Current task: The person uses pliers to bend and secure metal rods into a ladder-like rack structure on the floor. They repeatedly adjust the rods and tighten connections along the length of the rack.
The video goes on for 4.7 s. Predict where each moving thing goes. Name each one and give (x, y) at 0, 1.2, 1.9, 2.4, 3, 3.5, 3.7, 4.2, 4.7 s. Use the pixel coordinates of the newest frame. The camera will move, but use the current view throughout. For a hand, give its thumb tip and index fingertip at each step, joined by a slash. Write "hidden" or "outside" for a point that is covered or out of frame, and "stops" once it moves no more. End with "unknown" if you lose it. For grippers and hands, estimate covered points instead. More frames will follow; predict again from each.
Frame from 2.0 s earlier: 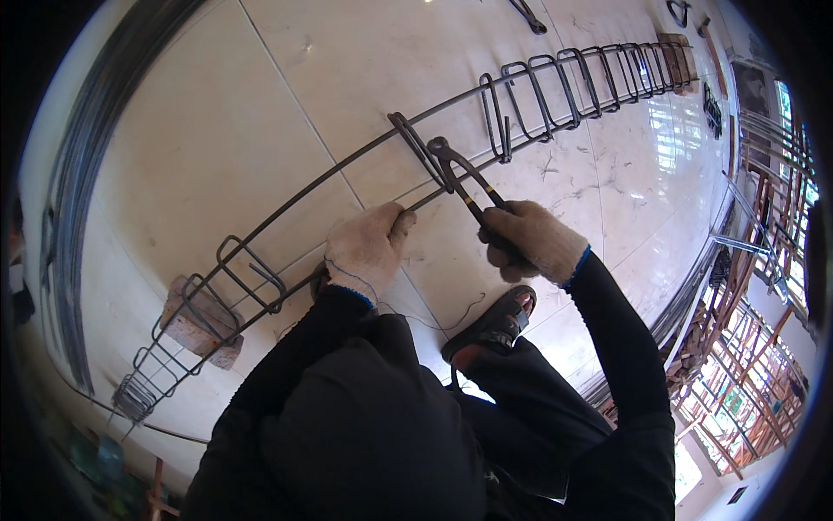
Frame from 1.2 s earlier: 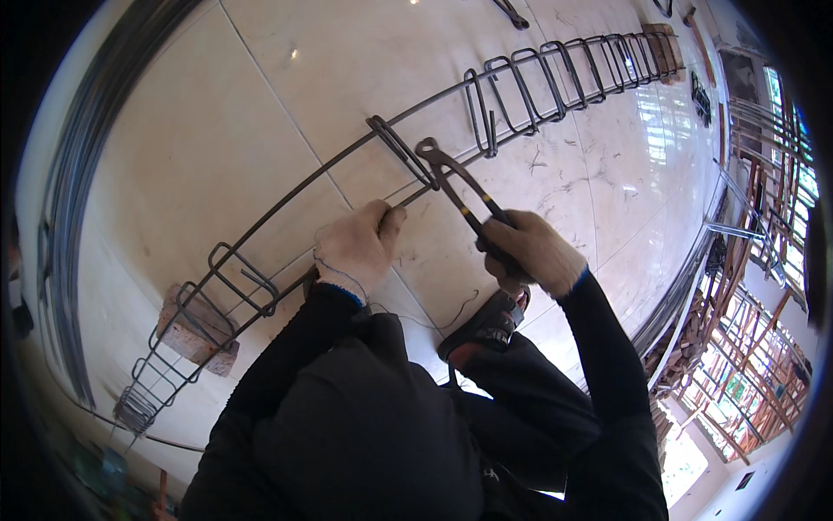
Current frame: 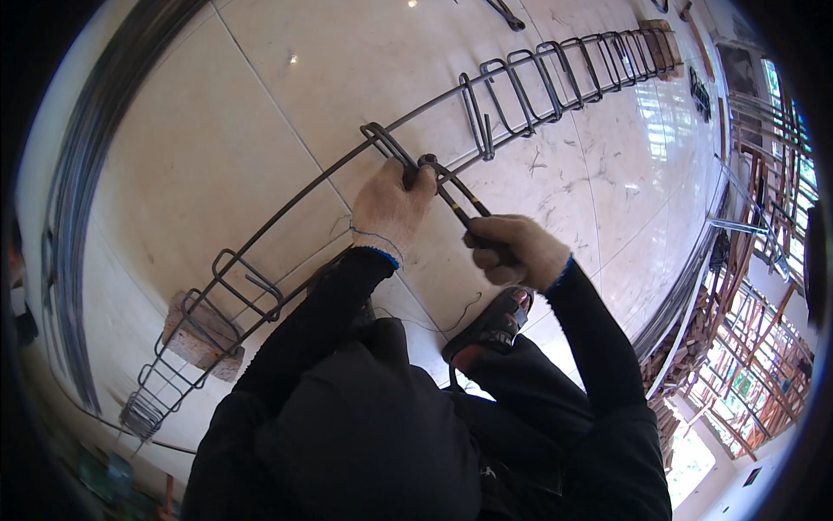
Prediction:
pincer pliers with yellow-banded handles: (456, 195) (535, 168) (506, 174) (532, 160) (457, 187) (497, 191) (478, 241) (462, 174) (411, 198)
long ladder-like rebar cage: (384, 176) (383, 177) (385, 175) (379, 179) (378, 177) (379, 179) (378, 180) (369, 181) (367, 182)
rectangular steel stirrup: (396, 152) (401, 156) (402, 156) (396, 161) (393, 162) (393, 164) (392, 166) (382, 170) (375, 171)
left hand: (429, 168)/(409, 182) (413, 161)/(405, 173) (403, 159)/(401, 170) (396, 157)/(398, 176) (394, 156)/(395, 176) (394, 158)/(397, 176) (398, 160)/(397, 177) (386, 163)/(387, 181) (383, 163)/(382, 177)
right hand: (478, 222)/(473, 244) (537, 217)/(535, 225) (489, 227)/(495, 230) (487, 209)/(494, 212) (461, 243)/(469, 240) (466, 251)/(473, 244) (482, 289)/(487, 282) (447, 226)/(448, 220) (430, 259)/(435, 256)

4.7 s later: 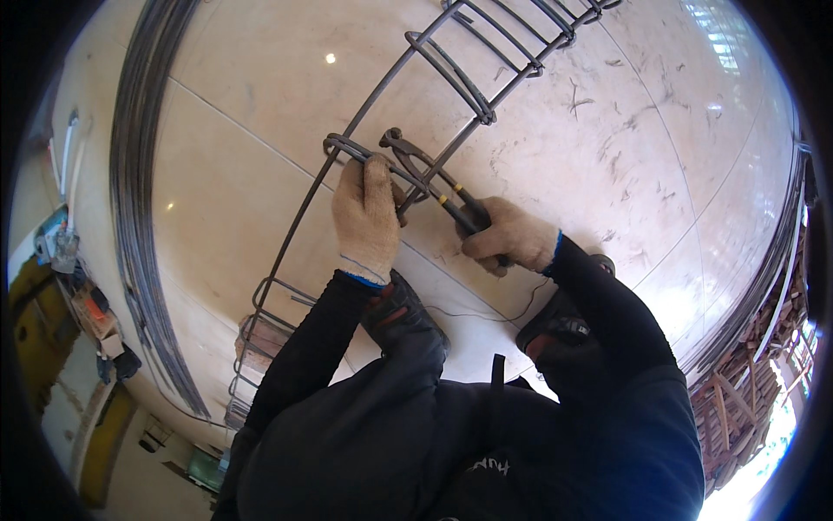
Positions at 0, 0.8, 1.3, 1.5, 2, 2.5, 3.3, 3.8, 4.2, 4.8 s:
pincer pliers with yellow-banded handles: (432, 180) (500, 232) (468, 168) (449, 188) (516, 158) (496, 169) (504, 211) (509, 183) (466, 120) hidden
long ladder-like rebar cage: (368, 180) (376, 174) (373, 175) (373, 173) (375, 171) (376, 174) (378, 172) (401, 164) (399, 160) (399, 143)
rectangular steel stirrup: (375, 164) (383, 158) (381, 160) (381, 158) (380, 155) (382, 160) (383, 158) (393, 145) (389, 143) (416, 107)
left hand: (374, 155)/(388, 167) (390, 150)/(399, 169) (378, 151)/(396, 166) (379, 150)/(396, 165) (438, 195)/(432, 166) (431, 202)/(429, 164) (435, 202)/(428, 170) (448, 184)/(420, 175) (452, 171)/(437, 173) (468, 139)/(456, 137)
right hand: (469, 247)/(477, 241) (519, 293)/(530, 287) (479, 232)/(489, 231) (473, 239)/(482, 238) (503, 227)/(515, 226) (488, 239)/(501, 238) (507, 274)/(519, 271) (520, 242)/(521, 235) (500, 163)/(502, 174) (520, 162)/(534, 163)

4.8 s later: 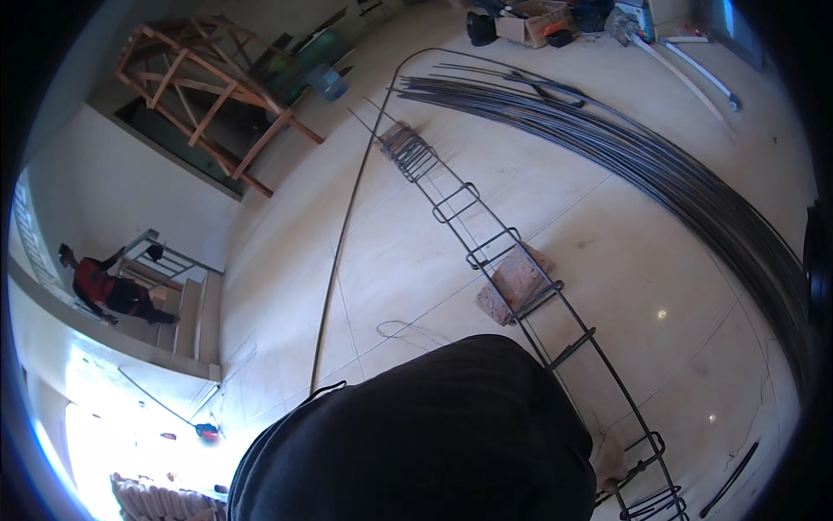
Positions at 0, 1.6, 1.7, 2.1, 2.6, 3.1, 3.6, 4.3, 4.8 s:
pincer pliers with yellow-banded handles: hidden (559, 510) (560, 510) (564, 516) (571, 519) hidden hidden (575, 498) outside
long ladder-like rebar cage: (605, 417) (603, 431) (604, 431) (603, 440) (608, 435) (620, 388) (548, 270) (548, 270) (655, 378)
left hand: (605, 486)/(607, 476) (588, 482)/(599, 477) (588, 483)/(601, 477) (589, 484)/(600, 480) (597, 496)/(607, 477) (615, 462)/(627, 444) (209, 403)/(191, 427) (372, 328)/(365, 313) (633, 362)/(647, 339)
right hand: (572, 508)/(568, 516) outside/(529, 511) outside/(532, 511) outside outside (550, 519)/(553, 509) (573, 473)/(576, 462) outside/(564, 518) outside

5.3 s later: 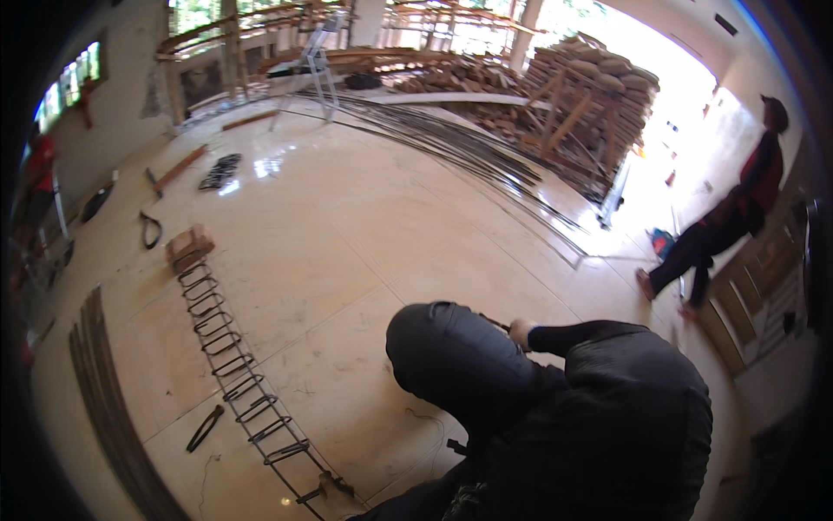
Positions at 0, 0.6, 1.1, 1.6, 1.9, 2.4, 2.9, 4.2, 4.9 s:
pincer pliers with yellow-banded handles: (496, 323) (463, 319) (374, 417) (364, 441) (361, 440) (365, 446) (350, 444) (349, 442) (359, 451)
long ladder-like rebar cage: (286, 456) (291, 477) (350, 482) (354, 489) (353, 488) stops
left hand: (321, 471)/(334, 467) (335, 478)/(337, 477) (323, 478)/(343, 466) (329, 478)/(344, 474) (330, 476)/(344, 474) (326, 474)/(340, 464) (328, 480)/(340, 471) (353, 476)/(354, 478) (355, 477)/(348, 483)
right hand: (509, 343)/(514, 342) (513, 335)/(515, 336) (403, 390)/(394, 406) (398, 411)/(385, 431) (394, 409)/(385, 425) (400, 428)/(397, 439) (382, 425)/(365, 441) (387, 430)/(381, 439) (392, 438)/(385, 444)

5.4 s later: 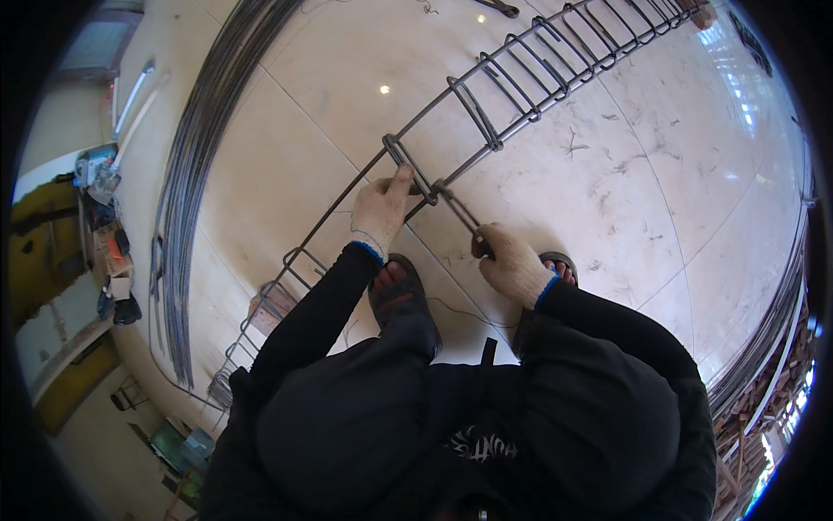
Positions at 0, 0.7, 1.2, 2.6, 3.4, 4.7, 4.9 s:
pincer pliers with yellow-banded handles: (462, 215) (456, 221) (461, 217) (446, 240) (443, 241) (476, 210) (480, 206)
long ladder-like rebar cage: (406, 175) (402, 182) (405, 181) (393, 192) (401, 186) (425, 160) (422, 164)
rectangular steel stirrup: (410, 169) (381, 184) (383, 185) (326, 223) (336, 218) (407, 199) (407, 199)
left hand: (408, 169)/(408, 185) (385, 163)/(396, 163) (380, 167)/(391, 167) (367, 189)/(380, 190) (364, 188)/(376, 190) (444, 164)/(436, 136) (447, 195)/(442, 168)
right hand: (483, 263)/(474, 251) (484, 263)/(478, 251) (477, 268)/(471, 258) (467, 286)/(460, 275) (470, 283)/(459, 274) (504, 250)/(473, 219) (512, 249)/(479, 224)

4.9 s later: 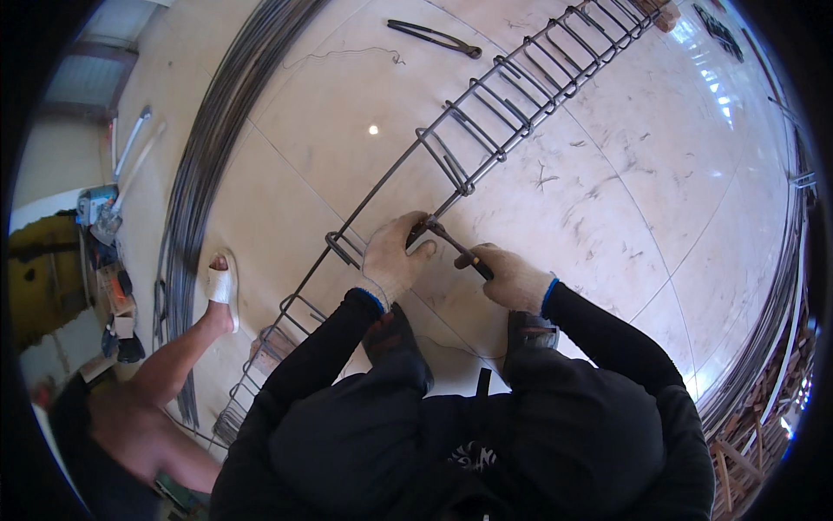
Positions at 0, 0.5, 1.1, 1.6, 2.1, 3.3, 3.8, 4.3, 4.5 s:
pincer pliers with yellow-banded handles: (458, 247) (455, 247) (456, 264) (500, 240) (492, 207) (493, 182) (492, 188) (480, 205) (478, 206)
long ladder-like rebar cage: (401, 212) (399, 208) (402, 200) (409, 203) (415, 197) (429, 174) (418, 195) stops
rectangular steel stirrup: (445, 162) (445, 162) (445, 162) (445, 162) (442, 165) (433, 175) stops
left hand: (426, 240)/(420, 214) (419, 235)/(424, 210) (416, 237)/(422, 212) (421, 192)/(402, 156) (442, 150)/(427, 127) (425, 141)/(411, 145) (426, 132)/(413, 153) stops
right hand: (491, 285)/(459, 264) (482, 289)/(468, 283) (459, 290)/(451, 286) (506, 287)/(493, 276) (508, 249)/(494, 237) (510, 227)/(498, 220) (510, 231)/(503, 226) (504, 241)/(497, 236) (506, 239)/(500, 231)

